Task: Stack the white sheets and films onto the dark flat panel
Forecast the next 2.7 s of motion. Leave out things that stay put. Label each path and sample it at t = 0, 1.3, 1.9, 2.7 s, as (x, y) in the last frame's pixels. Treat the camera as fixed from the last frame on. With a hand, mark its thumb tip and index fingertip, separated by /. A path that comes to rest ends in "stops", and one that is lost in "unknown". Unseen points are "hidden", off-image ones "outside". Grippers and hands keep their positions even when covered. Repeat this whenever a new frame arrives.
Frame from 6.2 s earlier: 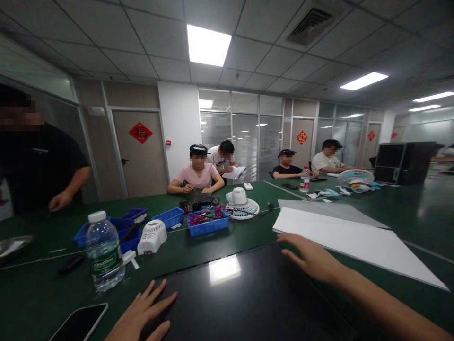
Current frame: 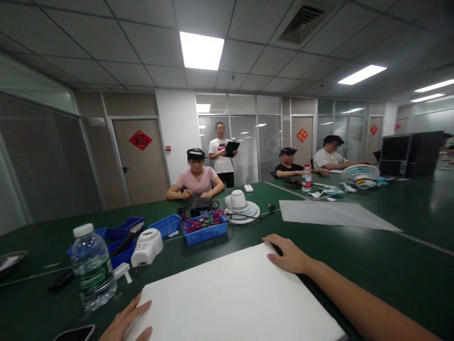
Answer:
translucent film: (333, 214) (333, 214) (365, 245) (245, 296)
right hand: (270, 256)/(263, 240) (294, 232)/(299, 222) (305, 244)/(303, 244) (274, 264)/(277, 251)

